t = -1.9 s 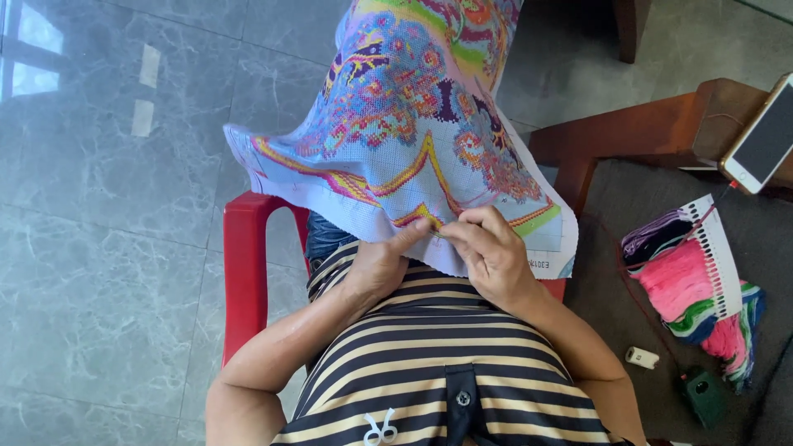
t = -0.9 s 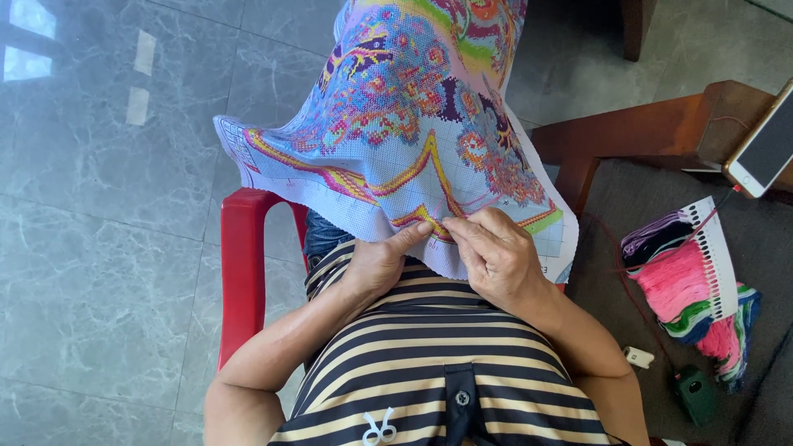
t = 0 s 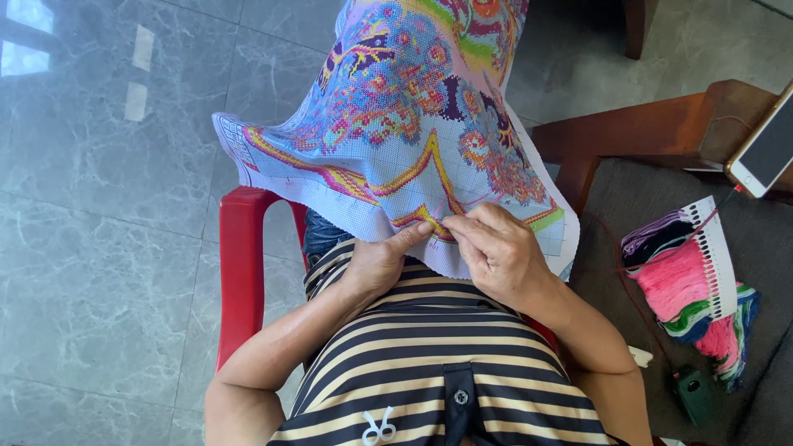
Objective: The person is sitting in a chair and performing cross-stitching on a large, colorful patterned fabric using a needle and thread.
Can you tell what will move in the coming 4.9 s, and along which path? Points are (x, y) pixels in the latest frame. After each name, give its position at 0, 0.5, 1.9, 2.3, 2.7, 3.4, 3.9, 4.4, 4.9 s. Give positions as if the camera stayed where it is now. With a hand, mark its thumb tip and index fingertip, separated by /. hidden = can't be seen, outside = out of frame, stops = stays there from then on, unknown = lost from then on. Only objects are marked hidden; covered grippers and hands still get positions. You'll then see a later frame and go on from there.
needle with pink thread: (441, 223) (443, 225) (441, 221) (440, 222) (439, 221) (418, 222) (421, 222) (440, 202) (435, 227)
left hand: (440, 220)/(427, 187) (440, 221)/(428, 187) (436, 219)/(415, 180) (436, 217)/(416, 176) (436, 217)/(418, 178) (428, 228)/(417, 203) (432, 228)/(415, 203) (432, 229)/(414, 195) (439, 235)/(432, 205)
right hand: (456, 224)/(443, 225) (457, 224)/(442, 223) (455, 223)/(444, 221) (453, 223)/(442, 221) (445, 222)/(440, 220) (421, 221)/(422, 217) (426, 218)/(423, 224) (461, 169)/(445, 170) unknown

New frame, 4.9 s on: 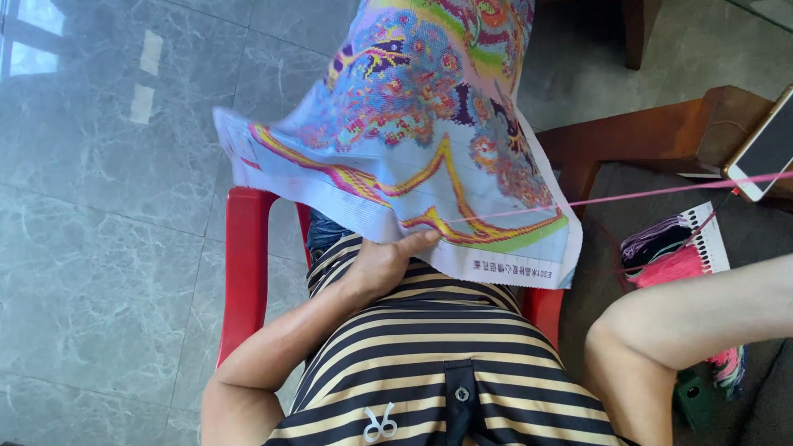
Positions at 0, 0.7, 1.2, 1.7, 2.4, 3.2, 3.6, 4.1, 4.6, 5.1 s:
needle with pink thread: (442, 220) (435, 248) (446, 213) (439, 223) (462, 222) (443, 217) stops
left hand: (446, 229)/(439, 201) (433, 214)/(422, 186) (438, 217)/(423, 179) (440, 217)/(424, 179) (441, 220)/(426, 183) (444, 222)/(434, 191) (445, 220)/(433, 189) (441, 219)/(427, 191) (439, 205)/(419, 175) (438, 207)/(418, 174)

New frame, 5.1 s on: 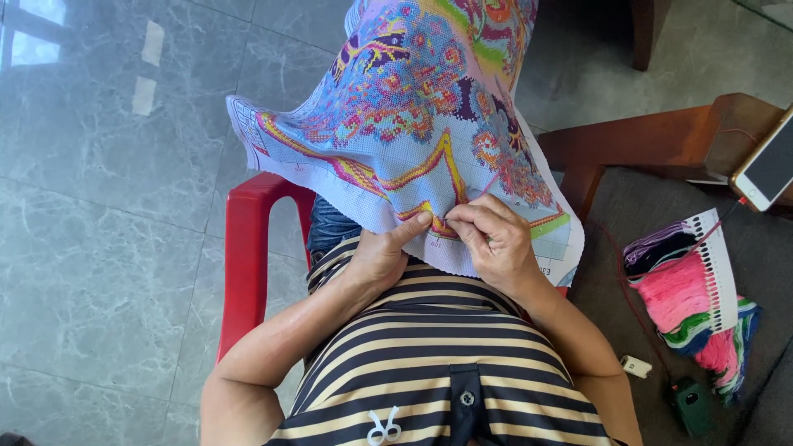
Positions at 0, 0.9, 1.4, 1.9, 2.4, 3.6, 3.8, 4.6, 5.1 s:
needle with pink thread: (444, 219) (442, 219) (436, 217) (439, 207) (656, 104) (448, 230) stops
left hand: (443, 211)/(423, 176) (440, 210)/(424, 175) (448, 224)/(430, 193) (437, 227)/(420, 194) (451, 224)/(424, 207) (451, 231)/(436, 202) (450, 231)/(437, 202) (452, 228)/(437, 204) (448, 226)/(431, 198)
right hand: (452, 215)/(446, 217) (447, 215)/(445, 215) (449, 219)/(440, 214) (452, 162)/(449, 170) (741, 120)/(734, 134) (460, 235)/(448, 229) stops

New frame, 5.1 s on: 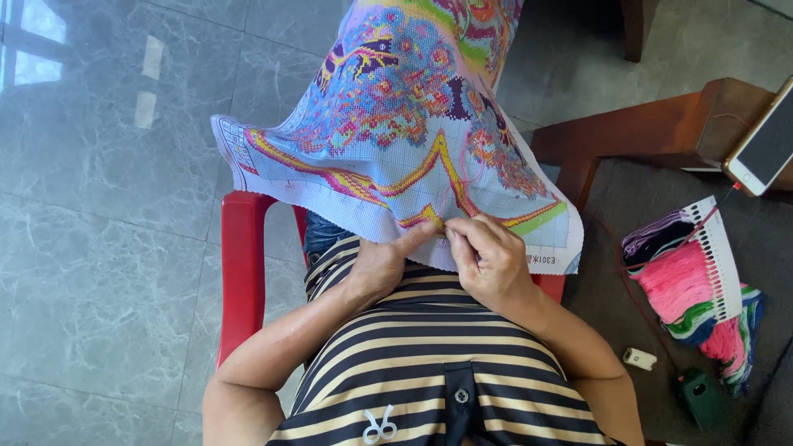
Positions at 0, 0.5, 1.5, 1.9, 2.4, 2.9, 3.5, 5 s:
left hand: (444, 220)/(427, 193) (443, 210)/(423, 179) (441, 209)/(428, 182) (444, 209)/(434, 181) (443, 210)/(427, 177) (446, 213)/(424, 182) (452, 214)/(429, 184) (443, 210)/(419, 174)
right hand: (454, 227)/(444, 226) (450, 220)/(446, 219) (452, 218)/(453, 217) (455, 218)/(456, 217) (452, 219)/(457, 216) (452, 217)/(451, 217) (455, 218)/(452, 220) (447, 225)/(444, 220)

